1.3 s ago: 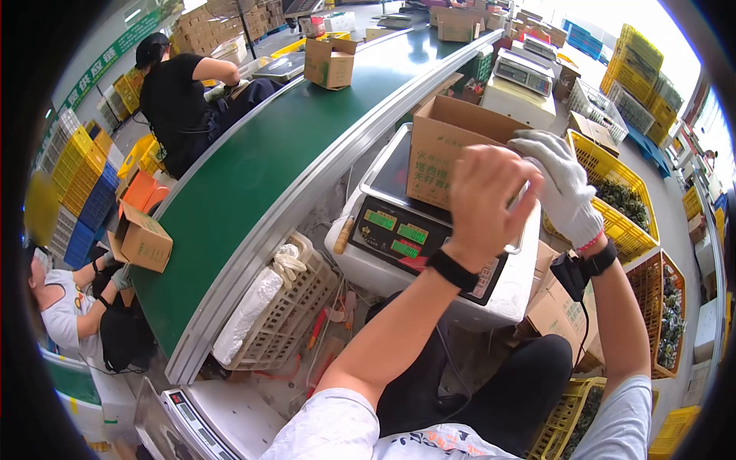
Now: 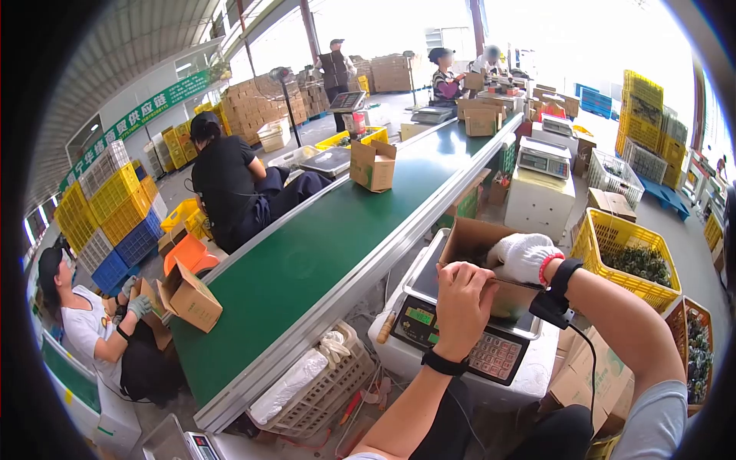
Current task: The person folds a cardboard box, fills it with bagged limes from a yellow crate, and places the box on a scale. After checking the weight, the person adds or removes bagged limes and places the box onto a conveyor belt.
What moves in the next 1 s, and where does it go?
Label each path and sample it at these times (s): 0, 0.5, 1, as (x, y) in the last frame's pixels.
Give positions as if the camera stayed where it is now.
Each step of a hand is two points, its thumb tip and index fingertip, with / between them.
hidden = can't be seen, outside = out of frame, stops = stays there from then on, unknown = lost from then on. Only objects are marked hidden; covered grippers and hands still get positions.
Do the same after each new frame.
small bag of green limes: hidden (502, 222) (619, 289)
left hand: (494, 285)/(492, 274) (493, 278)/(494, 259) (568, 346)/(559, 343)
right hand: (495, 273)/(492, 263) (519, 228)/(516, 221) (640, 299)/(638, 289)

